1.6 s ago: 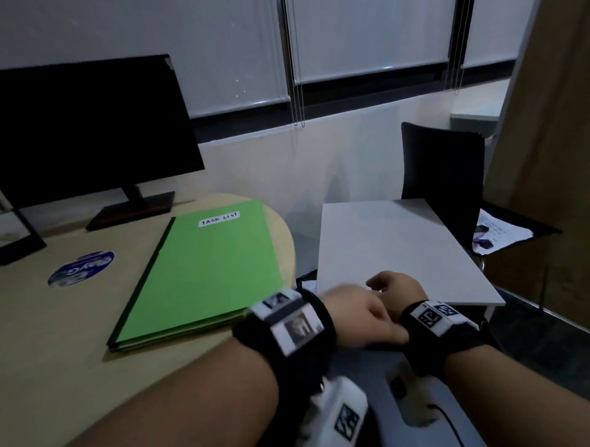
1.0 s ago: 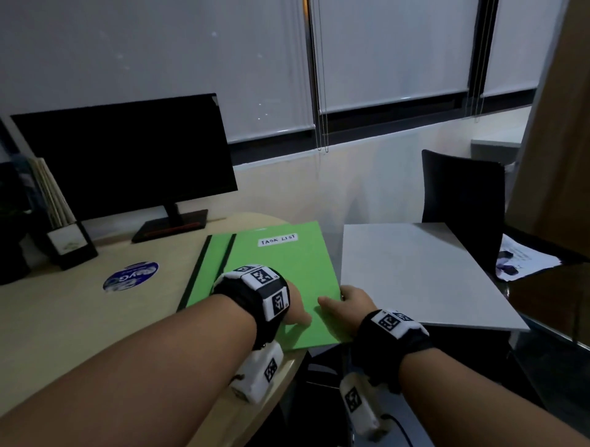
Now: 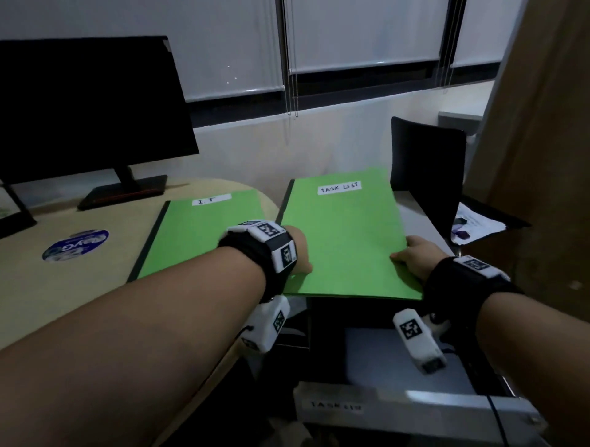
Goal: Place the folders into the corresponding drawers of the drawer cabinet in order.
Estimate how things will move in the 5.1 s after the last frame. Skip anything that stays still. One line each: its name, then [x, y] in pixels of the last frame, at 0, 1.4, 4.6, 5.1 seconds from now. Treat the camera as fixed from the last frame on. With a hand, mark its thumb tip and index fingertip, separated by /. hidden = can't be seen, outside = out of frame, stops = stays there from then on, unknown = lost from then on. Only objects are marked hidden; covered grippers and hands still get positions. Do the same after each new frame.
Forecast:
green folder labeled TASK LIST: [343, 235] [387, 284] hidden [410, 361]
left hand: [311, 265]/[291, 258] [330, 319]/[327, 317] unknown
right hand: [393, 256]/[393, 250] [439, 313]/[440, 306] unknown

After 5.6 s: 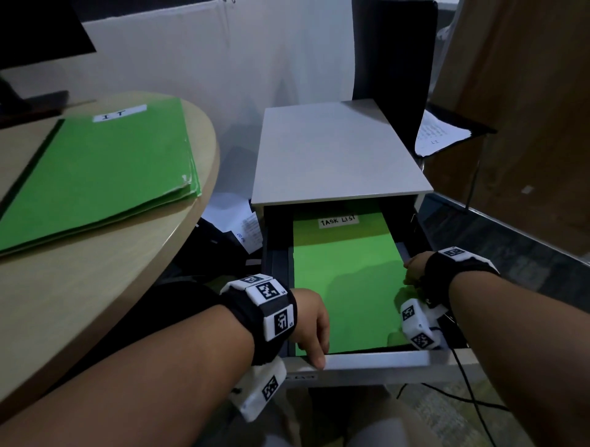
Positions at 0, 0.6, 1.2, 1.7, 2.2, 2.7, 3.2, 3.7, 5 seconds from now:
green folder labeled TASK LIST: [350, 275] [334, 228] hidden hidden hidden hidden hidden hidden hidden
white drawer labeled TASK LIST: [373, 367] [348, 286] [343, 224] [339, 216] [331, 211] [340, 214] stops
white drawer labeled H.R.: hidden hidden [333, 249] [333, 249] [333, 249] [339, 245] [340, 253] [343, 268] [312, 295]
left hand: [325, 361]/[327, 347] [312, 268]/[314, 268] [302, 222]/[298, 188] [288, 205]/[295, 200] [290, 219]/[297, 204] [278, 237]/[265, 243] [280, 238]/[263, 248] [279, 257]/[263, 263] [147, 151]/[129, 144]
right hand: [404, 276]/[410, 267] [361, 284]/[361, 215] [356, 232]/[375, 188] [355, 207]/[350, 186] [352, 200]/[351, 194] [379, 241]/[412, 232] [400, 237]/[419, 239] [404, 253]/[426, 250] [253, 159]/[248, 155]

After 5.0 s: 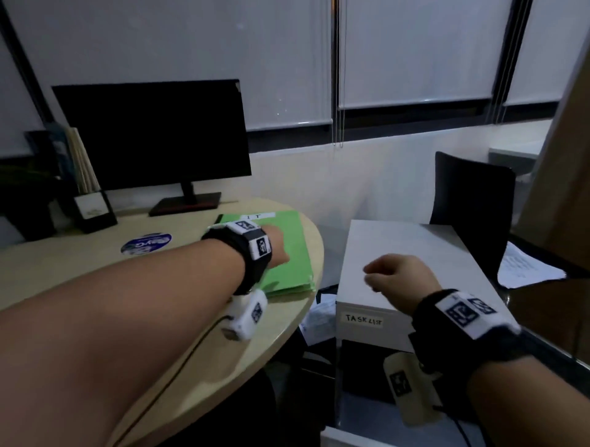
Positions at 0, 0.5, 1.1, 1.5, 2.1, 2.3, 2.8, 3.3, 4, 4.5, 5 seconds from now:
green folder labeled H.R.: hidden [221, 228] [223, 250] [204, 223] [176, 181] [210, 178] [302, 260] [375, 226] [444, 310] [431, 308] [440, 331]
green folder labeled IT: [286, 253] [284, 271] [304, 264] [301, 263] [315, 259] [294, 267] [272, 255] stops
white drawer labeled H.R.: [373, 441] [373, 441] [373, 441] [373, 441] [373, 441] [373, 441] [373, 441] [373, 441] [430, 383] [422, 381] outside
left hand: [291, 255]/[277, 246] [253, 285]/[257, 281] [223, 264]/[203, 260] unknown
right hand: [366, 277]/[362, 273] [316, 303]/[326, 310] [363, 285]/[356, 282] [359, 283]/[352, 284] [362, 278]/[365, 273] [329, 283]/[342, 292] [357, 291]/[366, 295] [431, 277]/[428, 254] [496, 359]/[493, 336] [482, 355]/[478, 334] [496, 391]/[493, 364]

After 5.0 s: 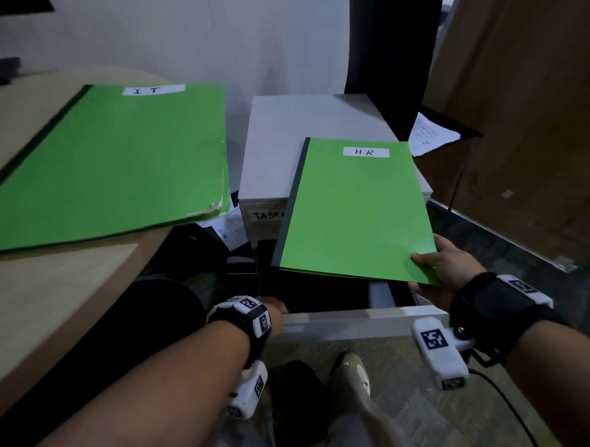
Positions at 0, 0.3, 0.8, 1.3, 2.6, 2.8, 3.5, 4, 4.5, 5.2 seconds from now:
green folder labeled H.R.: [358, 210] [359, 227] [361, 286] [353, 370] [344, 291] [349, 287] [336, 260] hidden hidden hidden
white drawer labeled H.R.: [355, 324] [350, 363] [350, 363] [350, 363] [356, 358] [353, 354] [339, 300] [331, 250] stops
left hand: [274, 321]/[279, 312] [281, 319]/[283, 320] [277, 299]/[282, 283] [263, 367]/[261, 369] [306, 360]/[287, 351] [306, 357]/[287, 348] [301, 293]/[286, 290] [280, 262]/[285, 253] [276, 258]/[280, 246] [272, 283]/[257, 269]
right hand: [410, 258]/[407, 232] [421, 282]/[416, 260] [439, 333]/[433, 335] [427, 394]/[434, 398] [387, 293]/[406, 290] [387, 299]/[405, 290] [366, 302]/[369, 278] [359, 281]/[363, 246] [356, 274]/[363, 239] [375, 294]/[398, 269]

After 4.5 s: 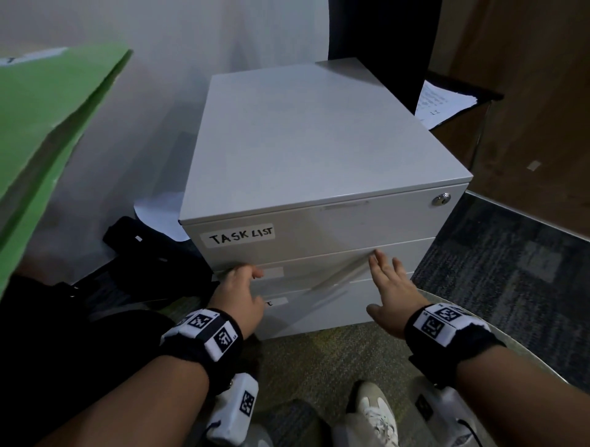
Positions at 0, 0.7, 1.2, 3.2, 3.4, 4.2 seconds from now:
white drawer labeled IT: [323, 308] [325, 306] [327, 313] [360, 403] [354, 409] [367, 434]
left hand: [255, 293]/[259, 274] [258, 316]/[239, 299] [243, 307]/[237, 317] unknown
right hand: [368, 302]/[373, 251] [394, 319]/[421, 281] [390, 315]/[414, 274] [404, 443]/[365, 382] outside/[367, 388] outside/[369, 419]

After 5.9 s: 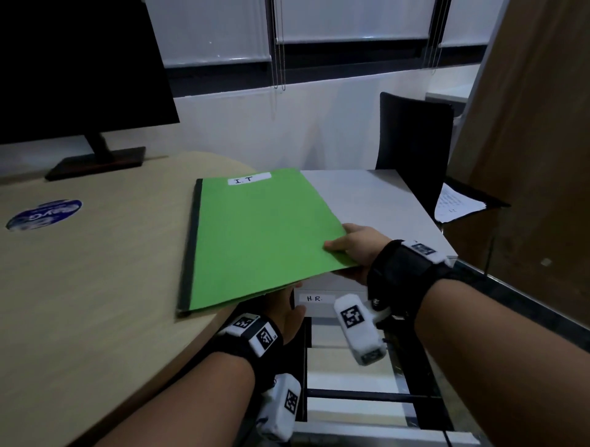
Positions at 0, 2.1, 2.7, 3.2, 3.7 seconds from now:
green folder labeled IT: [260, 235] [380, 385] [364, 361] [365, 359] [363, 352]
white drawer labeled IT: [378, 435] outside [373, 414] [374, 429] [374, 414]
left hand: [302, 309]/[297, 289] [309, 427]/[315, 407] [311, 432]/[317, 411] outside/[322, 424] [309, 443]/[320, 405]
right hand: [323, 247]/[321, 238] [436, 405]/[428, 389] [405, 373]/[410, 374] [400, 378]/[399, 377] [416, 381]/[421, 372]

